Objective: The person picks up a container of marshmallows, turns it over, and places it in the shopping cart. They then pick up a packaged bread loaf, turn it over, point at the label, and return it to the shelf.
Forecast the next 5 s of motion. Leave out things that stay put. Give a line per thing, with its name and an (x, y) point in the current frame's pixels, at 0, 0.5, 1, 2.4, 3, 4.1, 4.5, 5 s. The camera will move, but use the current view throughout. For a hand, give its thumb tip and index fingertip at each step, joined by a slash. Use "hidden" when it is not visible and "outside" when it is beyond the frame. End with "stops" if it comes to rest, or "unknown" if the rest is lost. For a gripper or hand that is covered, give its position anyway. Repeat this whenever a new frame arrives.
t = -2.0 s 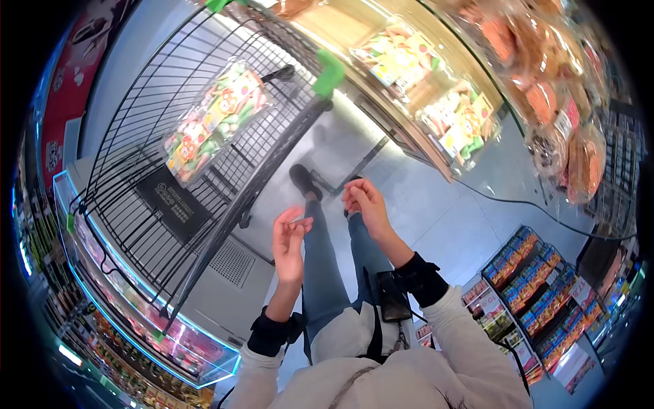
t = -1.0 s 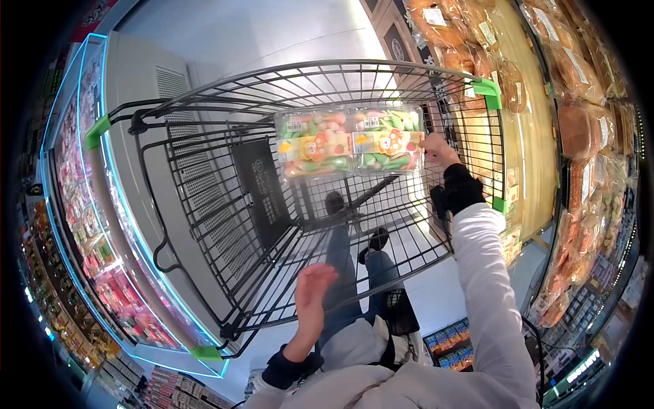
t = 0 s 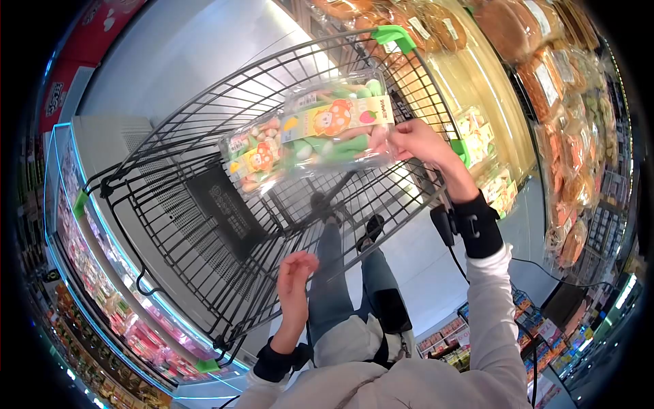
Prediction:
clear plastic marshmallow box: (335, 123) (439, 245) (470, 269) (455, 227) (492, 163) (474, 138) (474, 140) (480, 142)
left hand: (304, 267)/(305, 254) (403, 279)/(397, 243) (449, 294)/(447, 276) (440, 252)/(434, 237) (441, 246)/(437, 228) (427, 246)/(427, 233) stops
right hand: (390, 137)/(391, 146) (495, 266)/(498, 264) (518, 259)/(508, 249) (465, 264)/(466, 255) (498, 200)/(498, 191) (477, 171)/(478, 165) (478, 172)/(479, 168) (485, 173)/(483, 172)

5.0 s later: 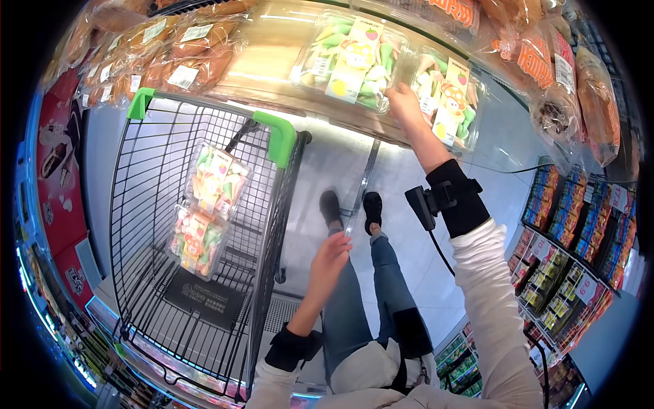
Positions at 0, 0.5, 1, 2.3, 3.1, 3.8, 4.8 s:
clear plastic marshmallow box: (196, 240) (196, 240) (196, 240) (190, 244) (186, 246) (175, 270) (419, 220)
left hand: (347, 254)/(343, 234) (351, 249)/(345, 231) (356, 267)/(348, 248) (213, 354)/(209, 346) (210, 355)/(209, 348) (203, 364)/(198, 346) (384, 296)/(370, 263)
right hand: (385, 89)/(389, 88) (428, 158)/(426, 146) (413, 213)/(405, 201) (183, 225)/(187, 223) (197, 251)/(201, 244) (204, 308)/(206, 305) (497, 196)/(473, 184)

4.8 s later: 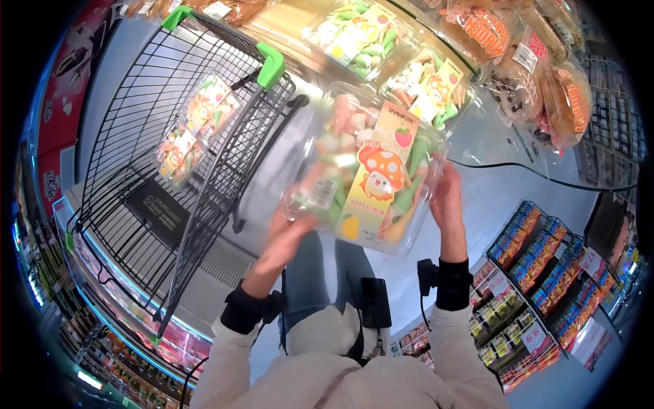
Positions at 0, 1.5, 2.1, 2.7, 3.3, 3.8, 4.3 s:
clear plastic marshmallow box: (370, 172) (346, 131) (401, 98) (444, 91) (442, 89) (438, 89) (452, 107)
left hand: (312, 218)/(309, 186) (296, 169)/(295, 150) (347, 107)/(344, 91) (407, 89)/(401, 81) (403, 92)/(387, 79) (394, 93)/(368, 76) (269, 179)/(259, 162)
right hand: (448, 163)/(429, 153) (374, 178)/(382, 156) (406, 181)/(387, 171) (415, 183)/(400, 173) (420, 180)/(407, 173) (424, 178)/(411, 168) (373, 155)/(360, 152)

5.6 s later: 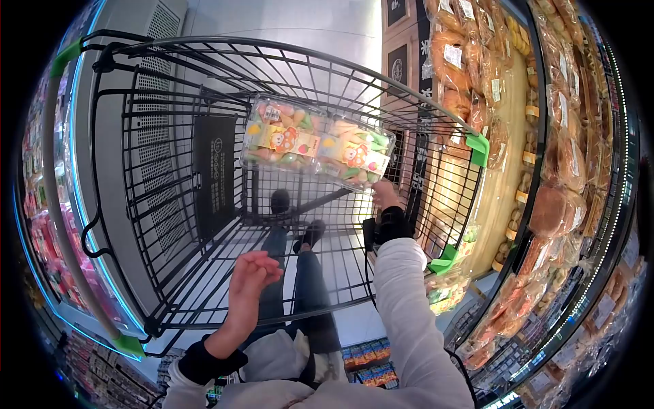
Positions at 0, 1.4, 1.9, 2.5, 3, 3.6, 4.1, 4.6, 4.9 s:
clear plastic marshmallow box: (356, 152) (400, 325) (411, 319) (405, 307) (401, 317) (428, 287) (453, 271) stops
wire shopping cart with green corners: (281, 174) (286, 173) (275, 164) (270, 148) (259, 132) stops
left hand: (261, 270)/(264, 255) (336, 310)/(328, 310) (337, 299)/(327, 300) (335, 293)/(324, 292) (386, 328)/(384, 309) (422, 306)/(421, 297) (450, 285)/(448, 278) (449, 287)/(446, 280) (443, 288)/(436, 283)
right hand: (372, 184)/(373, 186) (404, 365)/(402, 363) (412, 352)/(410, 349) (406, 337)/(405, 338) (403, 345)/(403, 345) (413, 337)/(407, 332) (403, 331)/(399, 326) (404, 327)/(400, 323) (410, 318)/(406, 312)

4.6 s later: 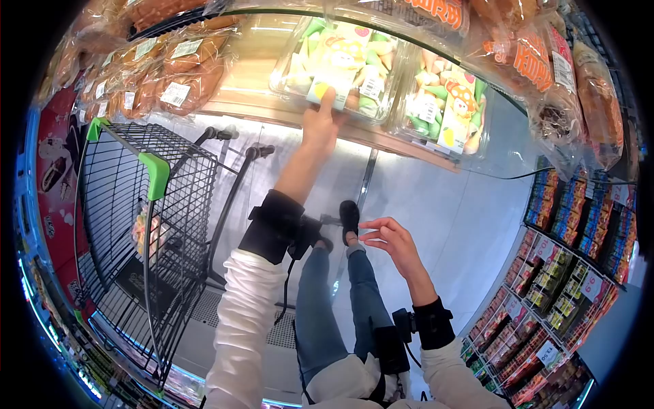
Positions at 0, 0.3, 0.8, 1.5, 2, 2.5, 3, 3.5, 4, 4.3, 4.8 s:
clear plastic marshmallow box: (340, 67) (344, 70) (342, 68) (340, 67) (320, 73) stops
clear plastic marshmallow box: (150, 234) (150, 234) (150, 234) (150, 234) (150, 234) (150, 234) (150, 234) (150, 234) (150, 234) (146, 232) (129, 244)
left hand: (330, 88)/(332, 85) (334, 102)/(338, 108) (285, 79)/(285, 73) (280, 81)/(287, 79) (260, 104)/(259, 88) (188, 300)/(171, 286) (127, 330)/(121, 325) stops
right hand: (384, 226)/(371, 226) (388, 195)/(376, 193) (387, 120)/(386, 111) (386, 120)/(385, 108) (381, 142)/(375, 131) (319, 235)/(313, 228) (148, 287)/(152, 283) (97, 252)/(101, 252) (146, 234)/(151, 231) (155, 233)/(159, 232) (128, 242)/(134, 239)

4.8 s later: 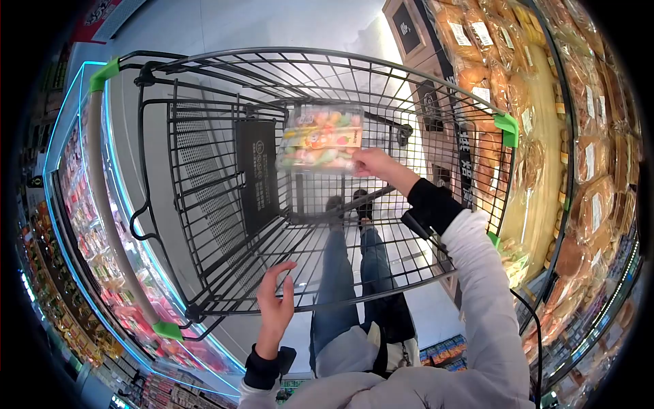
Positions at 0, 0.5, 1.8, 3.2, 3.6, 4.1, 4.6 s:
clear plastic marshmallow box: (322, 139) (414, 221) (453, 336) (469, 326) stops
left hand: (289, 277)/(290, 266) (335, 290)/(336, 264) (446, 352)/(448, 334) (468, 335)/(469, 322) (459, 340)/(463, 327) stops
right hand: (350, 158)/(351, 161) (460, 282)/(454, 269) (454, 364)/(453, 350) (454, 359)/(459, 348) stops

